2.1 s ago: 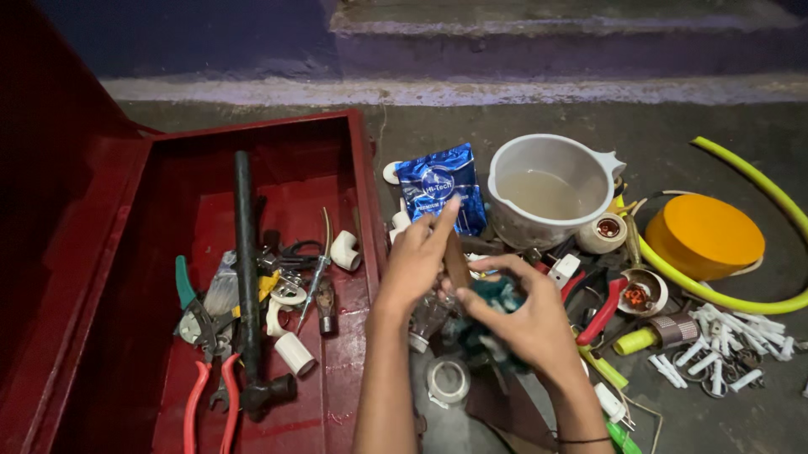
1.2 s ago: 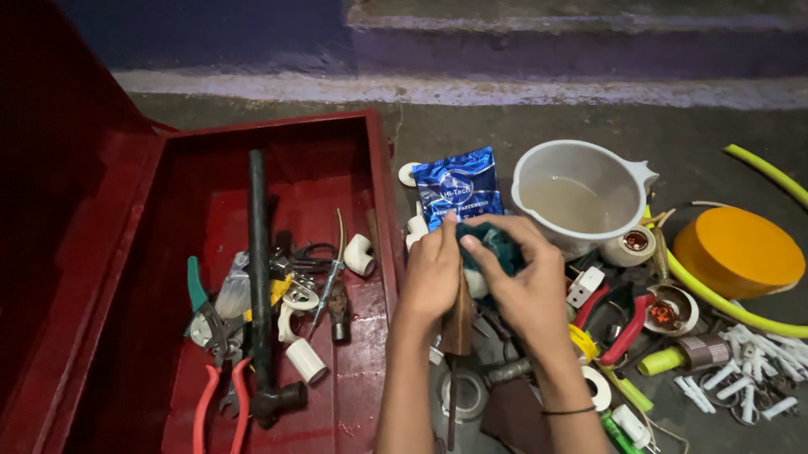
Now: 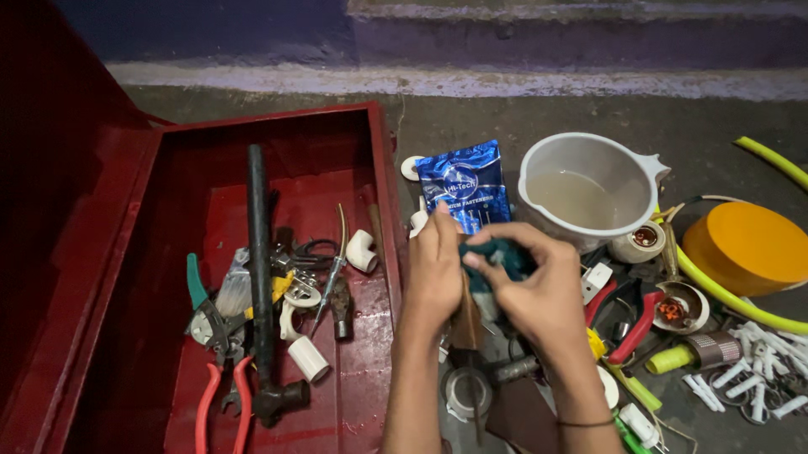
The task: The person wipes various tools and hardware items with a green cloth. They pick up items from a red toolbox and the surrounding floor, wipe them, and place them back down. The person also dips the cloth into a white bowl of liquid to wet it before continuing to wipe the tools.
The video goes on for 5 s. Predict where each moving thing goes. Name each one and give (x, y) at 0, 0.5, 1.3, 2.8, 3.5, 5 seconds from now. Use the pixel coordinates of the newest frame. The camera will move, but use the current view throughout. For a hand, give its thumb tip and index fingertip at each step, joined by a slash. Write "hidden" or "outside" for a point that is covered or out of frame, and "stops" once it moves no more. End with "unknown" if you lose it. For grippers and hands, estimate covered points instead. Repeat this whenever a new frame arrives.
green patterned cloth: (496, 265) (494, 278) (492, 257) (499, 319) (492, 301) (500, 327)
wooden-handled screwdriver: (467, 322) (464, 316) (465, 313) (452, 302) (449, 293) (445, 299)
left hand: (442, 206)/(457, 234) (427, 200)/(450, 227) (428, 199)/(451, 229) (417, 193)/(445, 219) (411, 189)/(442, 221) (378, 186)/(418, 192)
right hand: (474, 262)/(478, 240) (468, 277)/(473, 257) (464, 253)/(468, 231) (474, 331)/(472, 309) (474, 308)/(468, 286) (494, 324)/(474, 303)

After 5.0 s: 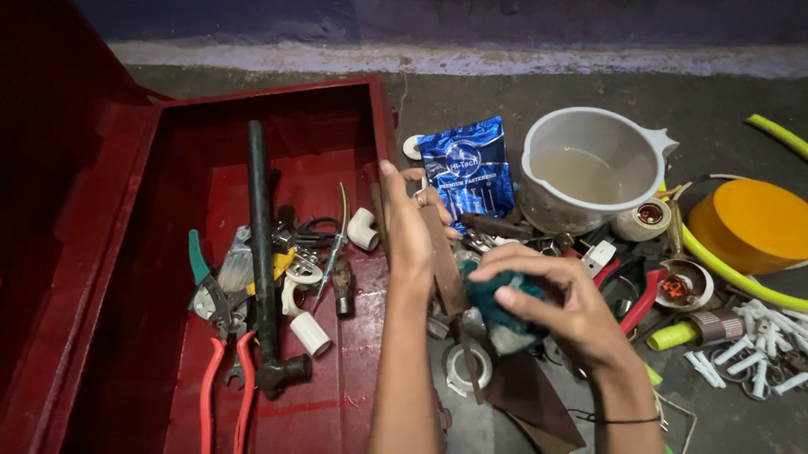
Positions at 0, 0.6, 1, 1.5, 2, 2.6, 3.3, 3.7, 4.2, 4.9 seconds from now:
green patterned cloth: (502, 306) (480, 296) (472, 283) (476, 288) (476, 291) (472, 270) (466, 279) (469, 258) (476, 263) (516, 269)
wooden-handled screwdriver: (448, 280) (444, 262) (438, 244) (439, 248) (440, 250) (435, 240) (448, 306) (451, 302) (454, 308) (483, 293)
left hand: (381, 166)/(422, 173) (395, 168)/(422, 178) (395, 173)/(415, 179) (398, 177)/(417, 185) (394, 181)/(423, 185) (412, 180)/(430, 190) (416, 181)/(431, 165) (396, 180)/(450, 170) (404, 180)/(462, 171) (430, 177)/(470, 176)
right hand: (496, 303)/(477, 282) (470, 308)/(459, 283) (474, 285)/(455, 258) (477, 289)/(460, 264) (482, 292)/(465, 270) (460, 270)/(458, 246) (445, 287)/(438, 217) (447, 242)/(450, 221) (452, 257)/(446, 225) (487, 239)/(487, 219)

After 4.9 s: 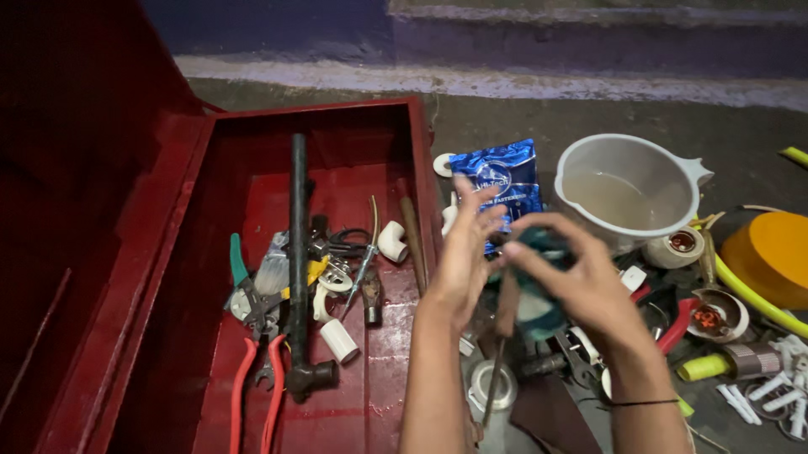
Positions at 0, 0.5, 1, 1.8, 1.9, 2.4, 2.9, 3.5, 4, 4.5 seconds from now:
green patterned cloth: (540, 284) (621, 300) (628, 305) (601, 272) (576, 284) (594, 276) (565, 304) (564, 343) (567, 315) (546, 323)
wooden-handled screwdriver: (506, 306) (581, 279) (570, 282) (555, 265) (584, 248) (557, 263) (573, 241) (556, 295) (516, 288) (503, 278)
left hand: (458, 189)/(495, 189) (554, 294)/(556, 301) (539, 292)/(541, 290) (533, 270)/(536, 286) (534, 268)/(529, 291) (535, 268)/(529, 288) (513, 219)/(543, 269) (527, 221)/(535, 251) (487, 222)/(486, 227) (481, 215)/(468, 207)
right hand: (512, 252)/(512, 232) (635, 257)/(630, 245) (624, 268)/(625, 261) (581, 246)/(604, 244) (561, 256)/(584, 255) (584, 247)/(607, 248) (576, 258)/(577, 266) (563, 275)/(540, 288) (565, 279)/(554, 274) (524, 324)/(521, 258)

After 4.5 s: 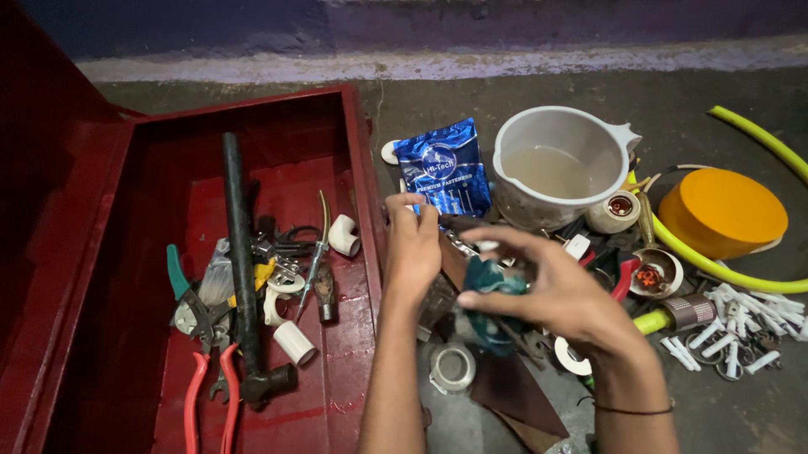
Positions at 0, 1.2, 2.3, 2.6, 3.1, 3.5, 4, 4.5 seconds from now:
green patterned cloth: (490, 305) (512, 333) (469, 311) (477, 309) (483, 314) (509, 316) (491, 293) (497, 278)
wooden-handled screwdriver: (454, 265) (441, 258) (432, 250) (428, 248) (433, 249) (414, 241) (238, 251) (308, 301)
left hand: (427, 204)/(415, 196) (387, 180)/(371, 172) (370, 171)/(352, 175) (355, 176)/(336, 182) (370, 180)/(350, 180) (328, 183)/(313, 194) (211, 288)/(191, 296) (330, 206)/(302, 205)
right hand: (468, 309)/(464, 243) (509, 322)/(500, 293) (452, 265)/(481, 247) (469, 285)/(478, 274) (463, 281)/(480, 275) (505, 288)/(520, 279) (470, 331)/(474, 270) (497, 280)/(510, 260)

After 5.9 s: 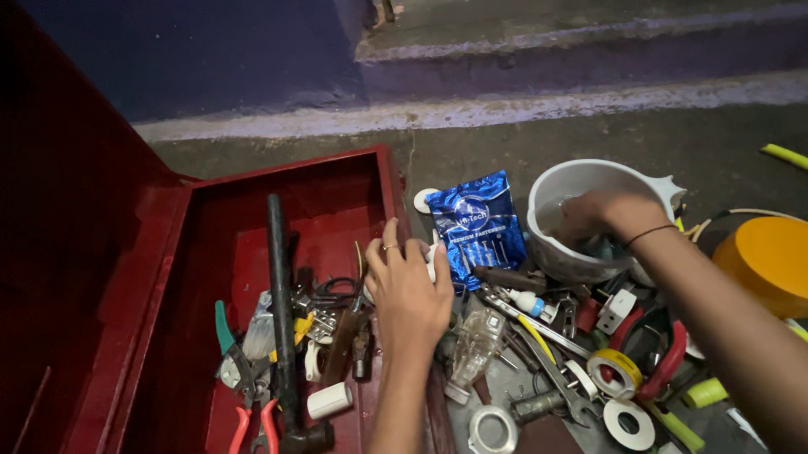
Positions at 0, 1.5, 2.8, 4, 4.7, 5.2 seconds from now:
green patterned cloth: (571, 235) (607, 202) (524, 257) (595, 178) (596, 193) hidden
left hand: (442, 250)/(422, 250) (436, 246)/(418, 251) (501, 299)/(482, 275) (465, 270)/(455, 269) (456, 273)/(445, 259) (450, 257)/(441, 254)
right hand: (569, 234)/(575, 228) (595, 206)/(581, 183) (507, 301)/(496, 276) (595, 148)/(595, 181) (584, 162)/(573, 198) (596, 170)/(591, 199)

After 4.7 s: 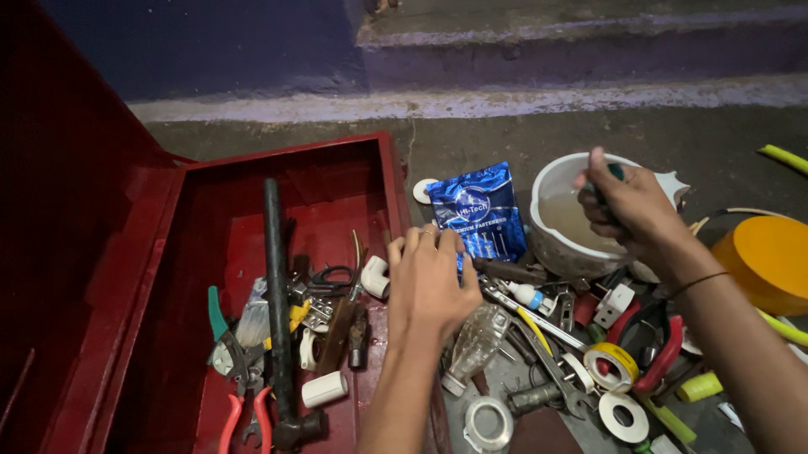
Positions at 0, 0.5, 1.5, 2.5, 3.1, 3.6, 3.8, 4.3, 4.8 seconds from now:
green patterned cloth: (609, 183) hidden hidden hidden (562, 272) (507, 294) (489, 299) (476, 264) (482, 283)
metal scissors: hidden hidden hidden (506, 288) (473, 256) (438, 240) (427, 248) (424, 247) (422, 255)
left hand: (465, 261)/(454, 247) (460, 245)/(451, 241) (448, 239)/(438, 224) (504, 274)/(483, 281) (411, 222)/(454, 229) (418, 219)/(409, 226) (396, 224)/(394, 224) (403, 231)/(407, 216) (395, 236)/(398, 219)
right hand: (598, 151)/(584, 188) (608, 161)/(602, 190) (485, 284)/(478, 279) (529, 263)/(522, 260) (523, 241)/(522, 253) (474, 247)/(476, 278) (477, 248)/(453, 275) (464, 248)/(458, 235) (459, 273)/(456, 258)

